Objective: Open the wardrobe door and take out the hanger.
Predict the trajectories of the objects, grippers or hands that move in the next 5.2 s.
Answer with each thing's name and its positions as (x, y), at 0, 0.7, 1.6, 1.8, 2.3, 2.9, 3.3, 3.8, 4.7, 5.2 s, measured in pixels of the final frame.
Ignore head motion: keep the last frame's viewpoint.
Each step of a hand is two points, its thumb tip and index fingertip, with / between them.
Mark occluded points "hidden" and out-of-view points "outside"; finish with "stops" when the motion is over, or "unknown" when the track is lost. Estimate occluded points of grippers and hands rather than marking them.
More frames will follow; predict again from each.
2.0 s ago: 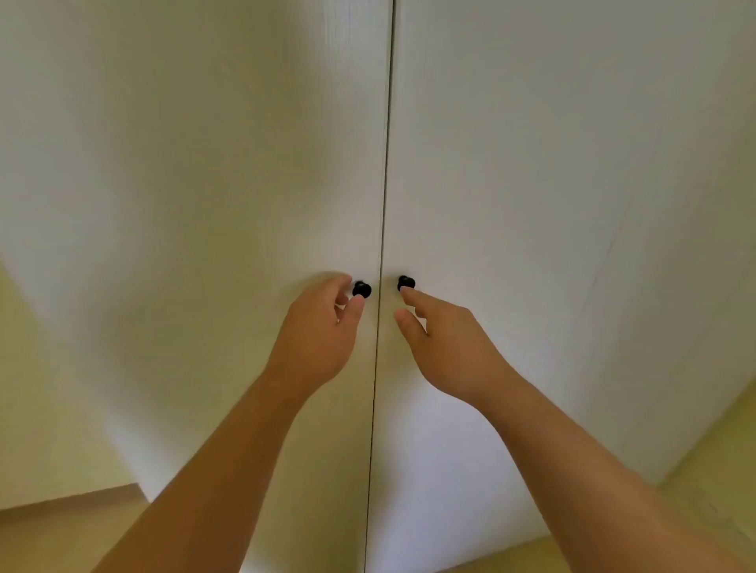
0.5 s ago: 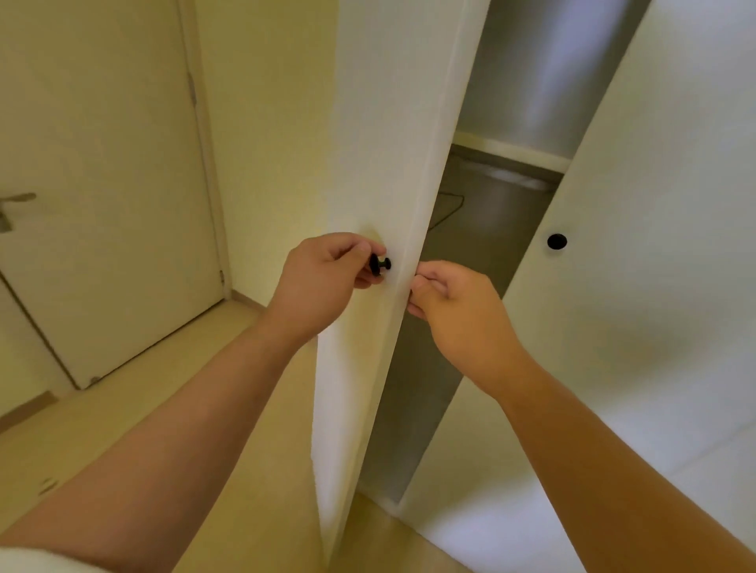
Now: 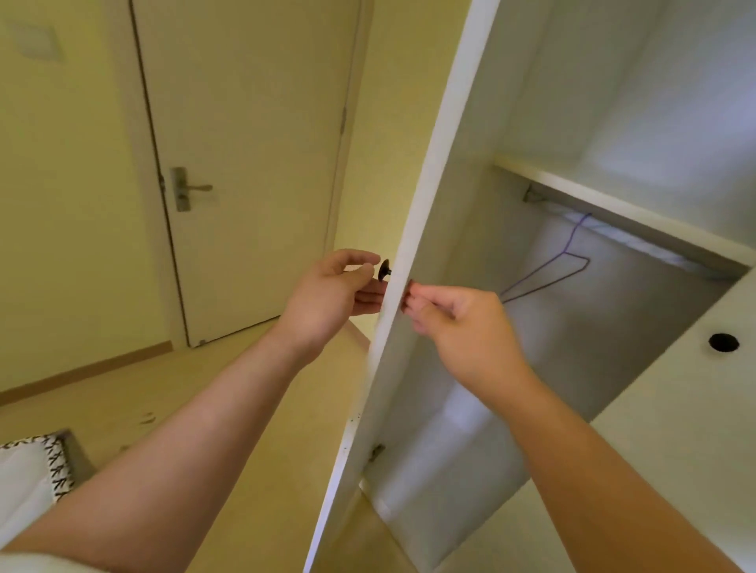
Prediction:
white wardrobe door, left-hinged: (408, 266) (390, 218) (421, 240) stops
white wardrobe door, right-hinged: (673, 437) (673, 437) (673, 437) (673, 437) (673, 437) outside outside outside outside outside
left hand: (365, 269)/(381, 264) (283, 243)/(288, 227) (604, 305)/(624, 312) (676, 302)/(701, 314) (710, 299)/(738, 320) outside outside unknown
right hand: (416, 296)/(392, 282) (304, 262)/(305, 227) (679, 348)/(680, 335) (733, 355)/outside (732, 360)/(740, 337) outside outside unknown

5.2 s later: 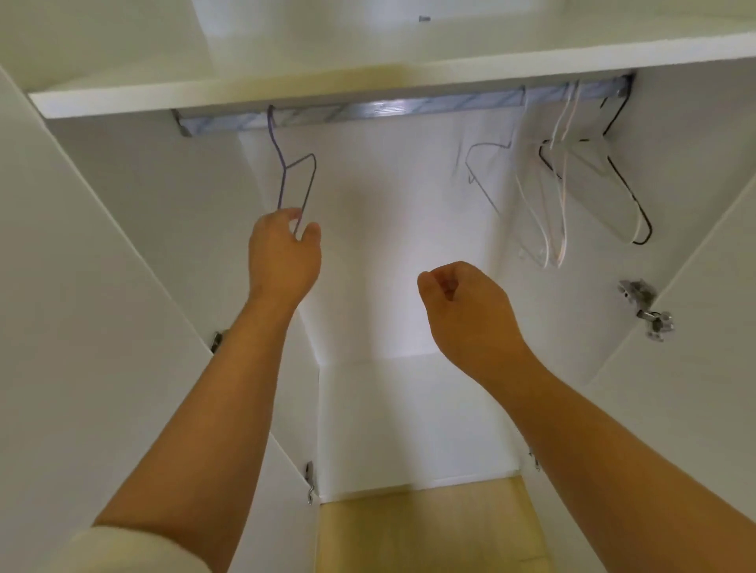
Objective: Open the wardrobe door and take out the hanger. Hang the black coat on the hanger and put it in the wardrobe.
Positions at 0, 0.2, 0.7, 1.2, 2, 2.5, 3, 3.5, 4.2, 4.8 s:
purple hanger: (294, 189) (294, 189) (293, 206) (333, 201) outside hidden hidden hidden hidden hidden
left hand: (314, 222)/(298, 211) (276, 193)/(258, 198) (286, 189)/(295, 187) (335, 179)/(342, 173) outside unknown
right hand: (426, 272)/(426, 285) (365, 248)/(366, 257) (350, 235)/(354, 239) (370, 229)/(385, 216) outside unknown

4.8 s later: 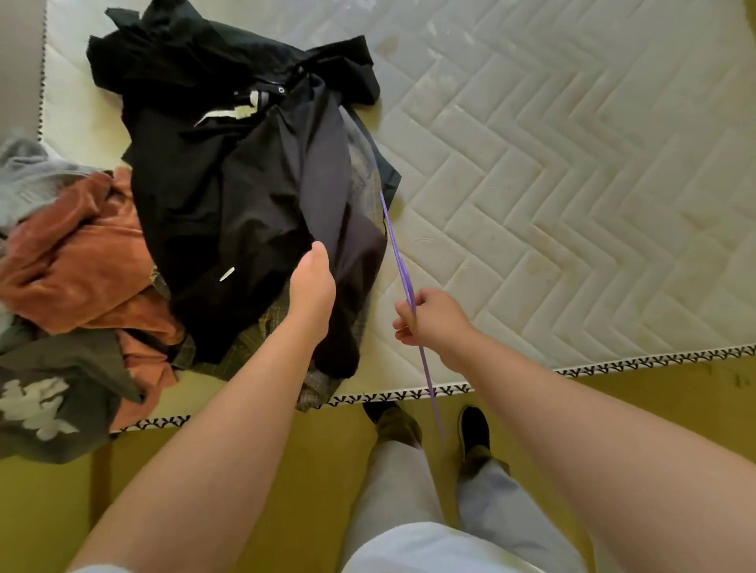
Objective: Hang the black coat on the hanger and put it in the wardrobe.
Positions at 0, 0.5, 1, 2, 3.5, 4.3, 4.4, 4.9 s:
purple hanger: (411, 307) (440, 277) (489, 225) outside outside (625, 154) (656, 120) hidden
black jacket with white stripes: (260, 225) (297, 267) (373, 371) (616, 269) (614, 252) (538, 350) (526, 357) (513, 307)
left hand: (318, 248)/(326, 250) (311, 330)/(340, 305) (404, 392)/(407, 431) (732, 92)/outside outside unknown

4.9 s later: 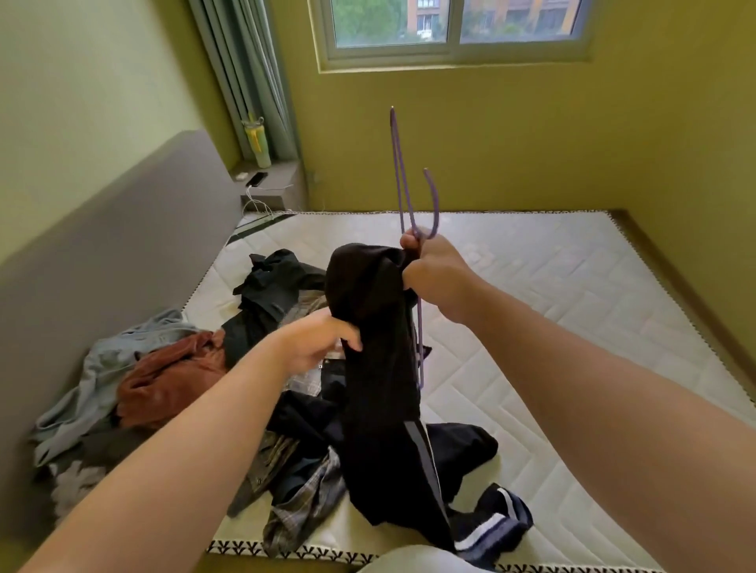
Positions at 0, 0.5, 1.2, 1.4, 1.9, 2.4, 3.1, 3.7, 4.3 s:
purple hanger: (413, 242) (496, 277) (496, 235) (499, 237) (505, 266) (495, 231) (552, 261) (689, 369) (605, 377)
black jacket with white stripes: (390, 402) (403, 390) (446, 360) (449, 362) (437, 364) (448, 307) (476, 331) (515, 370) (500, 395)
left hand: (366, 348)/(374, 323) (381, 258)/(400, 252) (408, 317)/(420, 293) (444, 288)/(434, 292) (412, 210)/(420, 209) (442, 177)/(433, 180) (420, 257)/(428, 267) (473, 287)/(463, 262) (478, 298)/(469, 299)
right hand: (414, 284)/(407, 254) (428, 305)/(461, 269) (486, 245)/(474, 224) (485, 240)/(479, 221) (445, 277)/(483, 250) (457, 221)/(476, 212) (533, 218)/(540, 232) (673, 340)/(679, 336) (636, 316)/(616, 360)

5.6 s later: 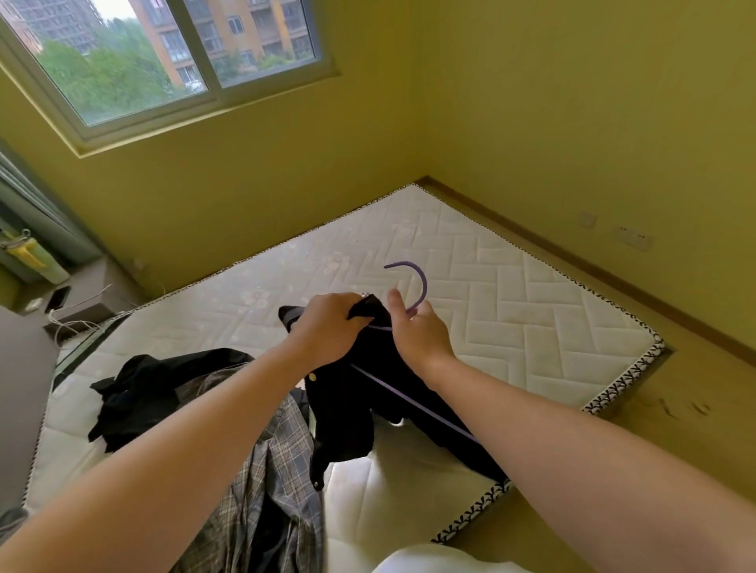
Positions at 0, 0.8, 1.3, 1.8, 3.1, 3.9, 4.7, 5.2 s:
purple hanger: (396, 354) (441, 315) (457, 304) (477, 278) (441, 271) (409, 260) (592, 293) outside
black jacket with white stripes: (372, 390) (406, 354) (441, 333) (464, 316) (417, 316) (455, 325) (537, 350) outside
left hand: (368, 310)/(368, 324) (441, 271)/(418, 283) (456, 267)/(437, 275) (466, 242)/(463, 206) (434, 234)/(413, 231) (403, 228)/(386, 221) (623, 261)/(610, 268) outside
right hand: (390, 289)/(397, 315) (452, 226)/(441, 273) (484, 354)/(480, 343) (492, 312)/(487, 321) (476, 231)/(474, 228) (508, 219)/(515, 211) (633, 356)/(633, 349) outside

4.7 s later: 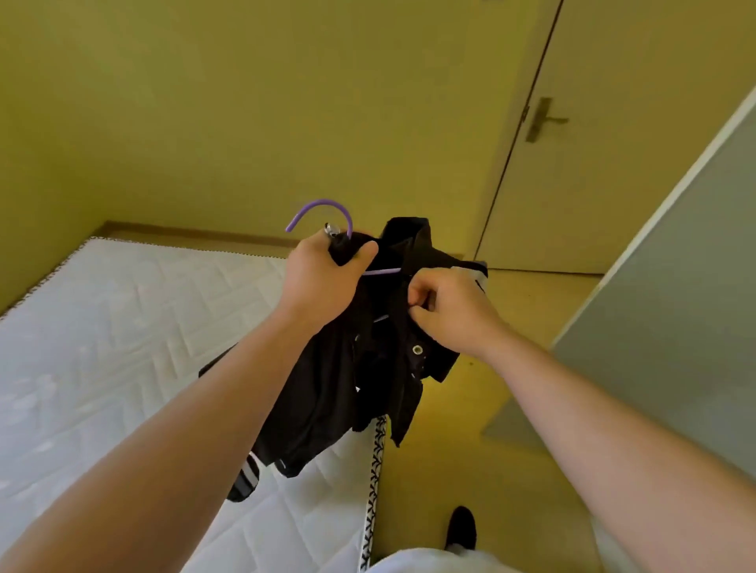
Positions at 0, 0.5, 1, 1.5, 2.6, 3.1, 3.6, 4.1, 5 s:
purple hanger: (366, 278) (569, 277) outside outside hidden hidden hidden hidden hidden
black jacket with white stripes: (354, 348) (523, 333) (725, 422) outside outside outside outside outside outside
left hand: (370, 241)/(364, 250) (597, 245)/(568, 253) outside outside unknown
right hand: (414, 307)/(412, 303) (595, 299)/(604, 291) outside outside unknown

